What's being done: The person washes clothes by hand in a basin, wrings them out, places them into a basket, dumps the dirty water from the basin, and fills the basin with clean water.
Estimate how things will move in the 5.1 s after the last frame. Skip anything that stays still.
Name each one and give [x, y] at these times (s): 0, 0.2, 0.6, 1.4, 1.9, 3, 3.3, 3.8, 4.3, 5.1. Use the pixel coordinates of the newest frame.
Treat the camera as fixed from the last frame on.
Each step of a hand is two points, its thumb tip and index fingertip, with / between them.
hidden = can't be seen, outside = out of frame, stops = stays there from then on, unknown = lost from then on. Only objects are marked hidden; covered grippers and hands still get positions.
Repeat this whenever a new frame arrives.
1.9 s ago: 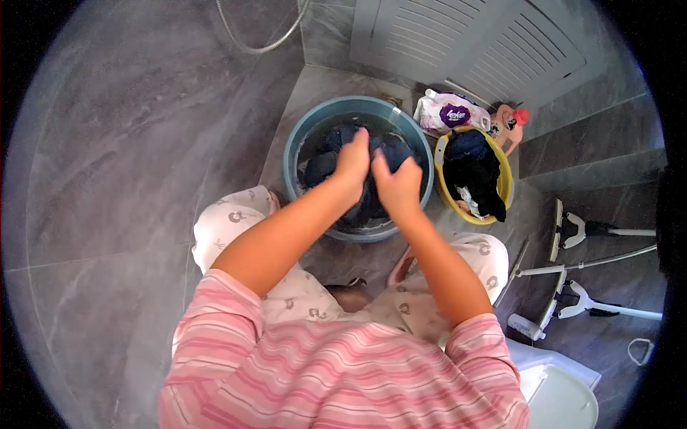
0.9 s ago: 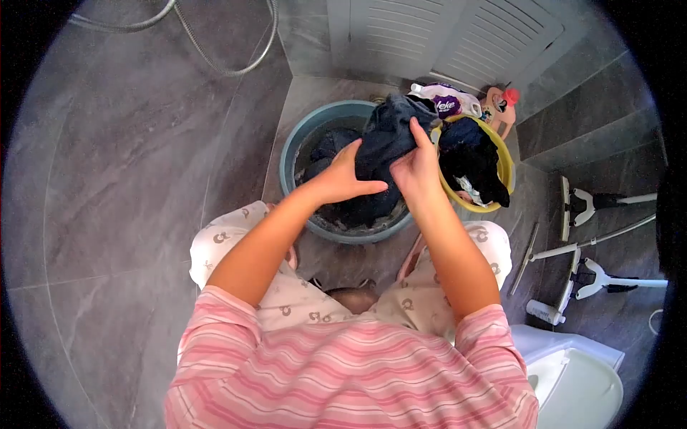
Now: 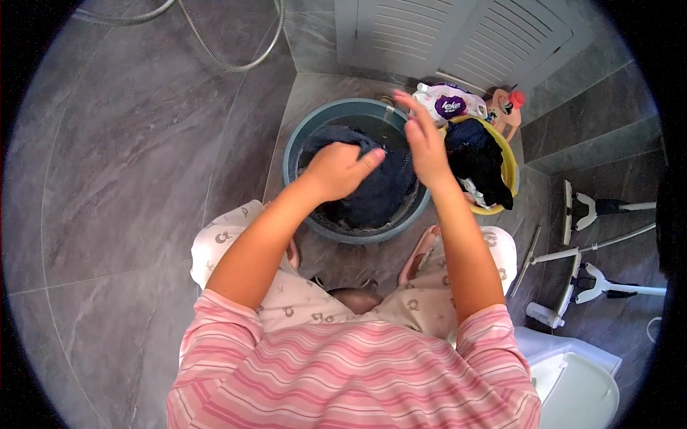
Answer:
dark blue jeans: [370, 184] [373, 206] [359, 186] [325, 175] [330, 181] [365, 186] [347, 171] [359, 182] [342, 169] [362, 192]
left hand: [382, 152]/[365, 165] [386, 157]/[360, 171] [358, 120]/[367, 142] [376, 125]/[379, 152] [382, 126]/[378, 148] [352, 118]/[371, 139] [377, 139]/[390, 156] [389, 142]/[390, 156] [328, 115]/[339, 125] [359, 126]/[373, 132]
right hand: [411, 116]/[397, 103] [378, 137]/[369, 155] [356, 158]/[377, 174] [382, 114]/[385, 138] [388, 118]/[388, 142] [379, 134]/[387, 154] [391, 117]/[393, 139] [388, 113]/[392, 133] [377, 157]/[371, 145] [358, 160]/[372, 157]

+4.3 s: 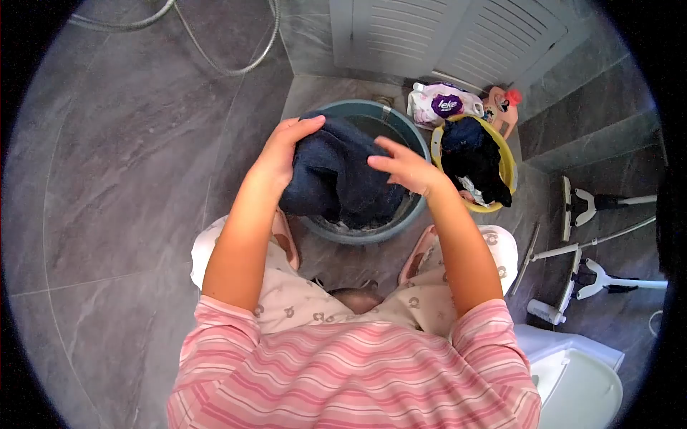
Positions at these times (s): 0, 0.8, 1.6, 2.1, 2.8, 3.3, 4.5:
dark blue jeans: [338, 172] [358, 194] [327, 172] [354, 166] [344, 165] [346, 163] [394, 147]
left hand: [322, 119]/[333, 129] [353, 129]/[368, 134] [361, 136]/[376, 151] [322, 101]/[342, 106] [279, 109]/[293, 112] [320, 114]/[321, 119] [352, 136]/[361, 138]
right hand: [372, 159]/[366, 147] [353, 162]/[367, 160] [376, 149]/[381, 153] [380, 125]/[397, 113] [351, 230]/[352, 213] [361, 216]/[364, 211] [442, 121]/[433, 113]

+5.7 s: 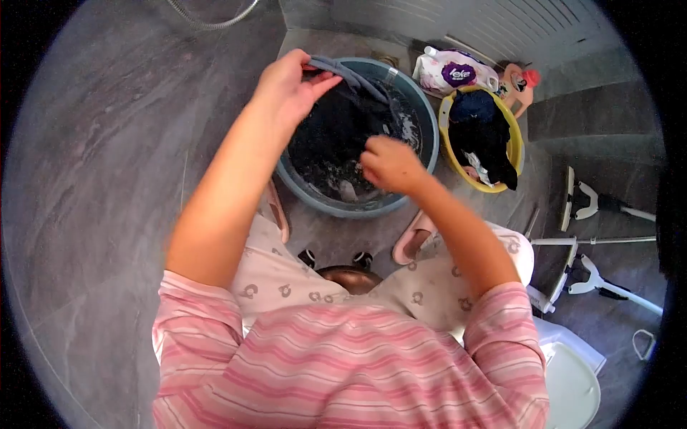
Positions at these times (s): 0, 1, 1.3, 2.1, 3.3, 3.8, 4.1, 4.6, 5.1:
dark blue jeans: [341, 116] [331, 123] [346, 129] [369, 125] [382, 123] [351, 122] [344, 119] [339, 125] [345, 125]
small light gray cloth: [348, 191] [371, 171] [374, 199] stops
left hand: [310, 54]/[315, 58] [308, 67]/[308, 69] [345, 60]/[350, 65] [353, 90]/[342, 67] [385, 67]/[407, 91] [396, 83]/[404, 102] [385, 73]/[395, 91] [383, 91]/[398, 106] [409, 101]/[415, 121]
right hand: [371, 172]/[368, 163] [390, 152]/[392, 152] [358, 145]/[375, 115] [472, 86]/[472, 75] [389, 89]/[412, 93] [419, 92]/[428, 79] [387, 119]/[396, 125] [409, 96]/[406, 103] [431, 78]/[423, 88]

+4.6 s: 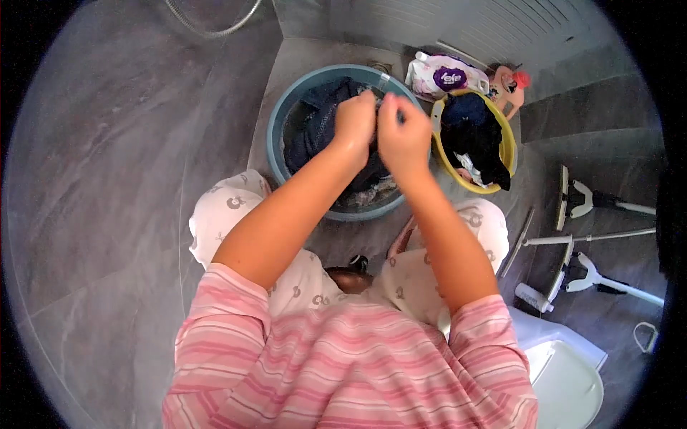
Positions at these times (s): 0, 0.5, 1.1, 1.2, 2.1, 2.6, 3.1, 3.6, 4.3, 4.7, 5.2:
dark blue jeans: [327, 129] [334, 129] [363, 114] [359, 110] [356, 120] [356, 118] [330, 119] [340, 129] [352, 117] [362, 121] [356, 115]
left hand: [367, 97]/[382, 110] [389, 105]/[396, 122] [336, 91]/[335, 81] [322, 75]/[324, 68] [341, 114]/[319, 86] [317, 49]/[338, 63] [366, 86]/[379, 106] [327, 97]/[334, 73] [290, 102]/[279, 95] [312, 117]/[307, 115] [308, 82]/[305, 85]
right hand: [388, 100]/[387, 107] [410, 82]/[404, 92] [458, 54]/[451, 53] [423, 63]/[427, 52] [415, 102]/[413, 91] [388, 72]/[380, 72] [396, 51]/[401, 62] [362, 121]/[365, 56] [442, 106]/[449, 88] [447, 112]/[461, 103] [449, 99]/[456, 91]

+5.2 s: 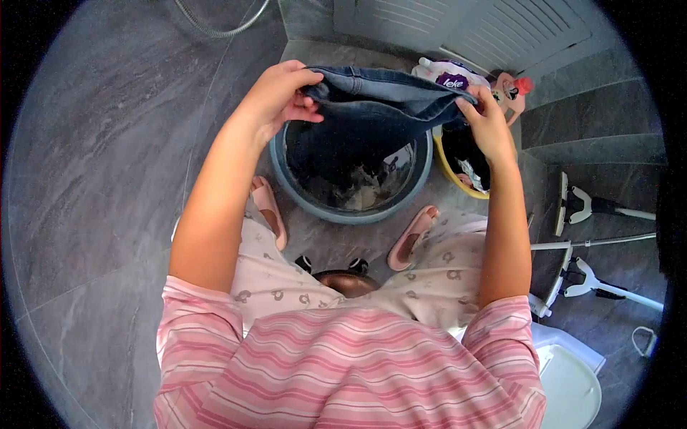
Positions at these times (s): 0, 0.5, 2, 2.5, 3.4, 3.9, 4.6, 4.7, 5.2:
dark blue jeans: [365, 116] [371, 134] [342, 121] [337, 123] [343, 121] [376, 137] [378, 132] [376, 125] [364, 130]
left hand: [318, 79]/[315, 82] [411, 71]/[410, 55] [416, 120]/[406, 138] [407, 120]/[395, 141] [419, 131]/[403, 148] [371, 67]/[367, 94] [398, 93]/[392, 119] [352, 63]/[365, 90] [390, 106]/[389, 128]
right hand: [457, 103]/[464, 96] [393, 100]/[407, 52] [410, 70]/[418, 82] [400, 72]/[408, 83] [411, 79]/[417, 89] [388, 118]/[385, 111] [406, 73]/[408, 85] [397, 76]/[396, 86] [399, 73]/[410, 80]

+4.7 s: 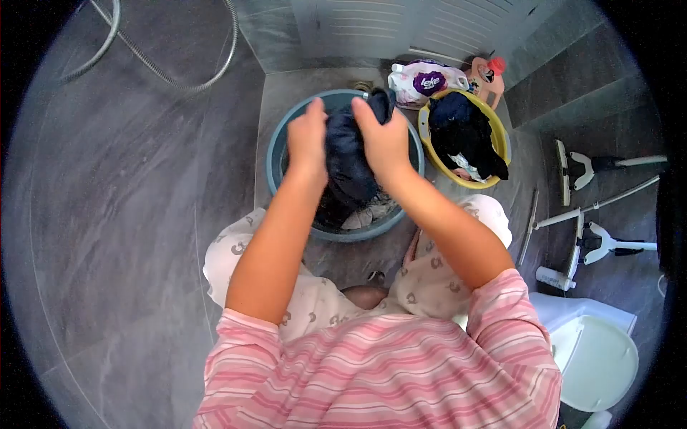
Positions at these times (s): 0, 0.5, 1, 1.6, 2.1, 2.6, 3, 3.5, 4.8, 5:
dark blue jeans: [349, 152] [342, 157] [344, 174] [342, 172] [360, 155] [355, 173] [337, 163] [330, 160] [351, 167] [344, 162]
left hand: [315, 101]/[334, 121] [358, 131]/[365, 149] [334, 116]/[349, 129] [357, 125]/[356, 145] [383, 153]/[387, 148] [343, 121]/[364, 127] [334, 112]/[343, 129] [319, 115]/[336, 119] [346, 144]/[362, 149] [345, 142]/[364, 141]
right hand: [354, 105]/[358, 111] [360, 97]/[374, 99] [346, 120]/[361, 122] [326, 174]/[347, 161] [379, 90]/[393, 93] [337, 143]/[355, 131] [321, 190]/[334, 166] [326, 172]/[340, 156] [355, 115]/[369, 108] [349, 122]/[366, 112]

